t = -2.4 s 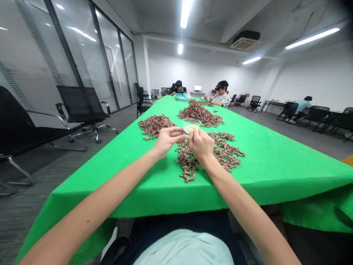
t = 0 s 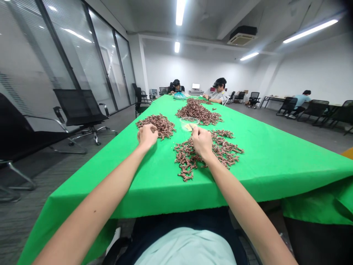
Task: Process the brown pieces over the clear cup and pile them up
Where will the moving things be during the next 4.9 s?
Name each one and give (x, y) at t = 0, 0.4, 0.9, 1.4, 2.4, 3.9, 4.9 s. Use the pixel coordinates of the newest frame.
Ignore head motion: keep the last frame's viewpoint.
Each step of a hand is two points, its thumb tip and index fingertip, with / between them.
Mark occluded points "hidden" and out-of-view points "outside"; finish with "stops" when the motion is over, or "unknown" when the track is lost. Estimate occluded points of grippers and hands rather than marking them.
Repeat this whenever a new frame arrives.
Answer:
small metal clipper tool: (192, 128) (192, 128) (192, 129) (192, 129) (191, 130) (189, 130) (180, 142)
left hand: (158, 132)/(158, 130) (168, 134)/(167, 130) (180, 148)/(178, 146) (176, 140)/(176, 143) (180, 144)/(179, 146) (179, 148)/(176, 149) (179, 148)/(176, 147)
right hand: (196, 126)/(193, 138) (196, 126)/(193, 137) (196, 126)/(193, 138) (196, 128)/(193, 138) (195, 128)/(192, 139) (192, 129)/(190, 140) (181, 138)/(185, 147)

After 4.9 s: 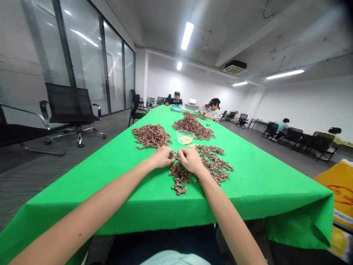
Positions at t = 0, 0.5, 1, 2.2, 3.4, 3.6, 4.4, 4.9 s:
left hand: (175, 160)/(171, 159) (174, 161)/(172, 160) (175, 159)/(172, 159) (178, 154)/(174, 152) stops

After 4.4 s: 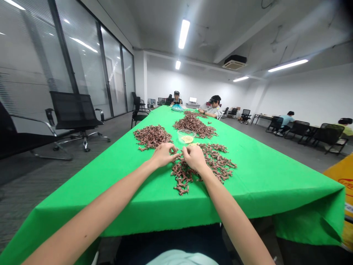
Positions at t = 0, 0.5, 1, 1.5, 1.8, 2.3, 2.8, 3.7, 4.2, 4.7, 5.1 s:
small metal clipper tool: (182, 151) (182, 149) (182, 150) (182, 149) (182, 149) (182, 148) (183, 148) (187, 142) stops
left hand: (179, 155)/(175, 154) (180, 155)/(175, 154) (180, 155)/(175, 155) (180, 156)/(176, 154) (180, 156)/(176, 155) (179, 156)/(175, 155) (179, 155)/(175, 155) (181, 158)/(176, 156) (183, 162)/(178, 158) (182, 158)/(176, 157) (180, 163)/(176, 159)

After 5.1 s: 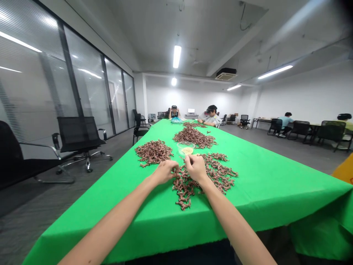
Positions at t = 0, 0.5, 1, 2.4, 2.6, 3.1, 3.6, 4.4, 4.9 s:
left hand: (181, 176)/(177, 173) (181, 178)/(178, 173) (181, 174)/(178, 171) (176, 170)/(177, 167) (171, 169)/(176, 167) (169, 168)/(176, 166) (170, 167)/(175, 164) (175, 165)/(175, 163) (176, 165)/(175, 163)

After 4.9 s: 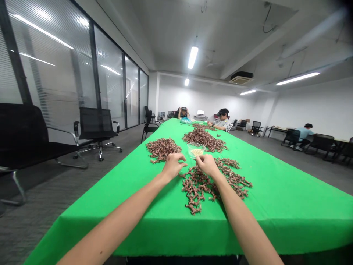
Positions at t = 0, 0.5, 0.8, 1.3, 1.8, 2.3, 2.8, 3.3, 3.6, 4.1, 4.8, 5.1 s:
small brown piece: hidden hidden hidden hidden (189, 170) (185, 168) (186, 158) (189, 155) (190, 155) (190, 156) (191, 157) (194, 159)
left hand: (187, 165)/(186, 163) (186, 162)/(185, 160) (184, 162)/(186, 161) (187, 162)/(187, 163) (190, 169)/(188, 169) (186, 170)/(186, 170) (189, 160)/(188, 159) (192, 156)/(189, 153) (193, 160)/(189, 152) (192, 157)/(189, 154) (194, 159)/(192, 160) (197, 164)/(195, 159)
right hand: (197, 157)/(199, 167) (196, 158)/(199, 167) (195, 158)/(199, 167) (195, 158)/(200, 167) (195, 158)/(201, 166) (195, 158)/(201, 166) (197, 155)/(199, 165) (196, 150)/(193, 160) (193, 156)/(192, 159) (193, 156)/(193, 159) (195, 154)/(195, 157) (195, 153)/(197, 159)

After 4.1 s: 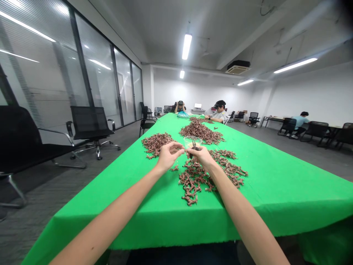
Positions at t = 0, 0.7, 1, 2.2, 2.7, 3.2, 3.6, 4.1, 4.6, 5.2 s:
left hand: (186, 151)/(183, 148) (188, 152)/(186, 154) (191, 157)/(189, 153) (188, 150)/(189, 146) (188, 151)/(191, 147) (188, 153)/(190, 148) (189, 153)/(189, 147) (188, 153)/(188, 147) (186, 150)/(185, 152) (186, 151)/(183, 148)

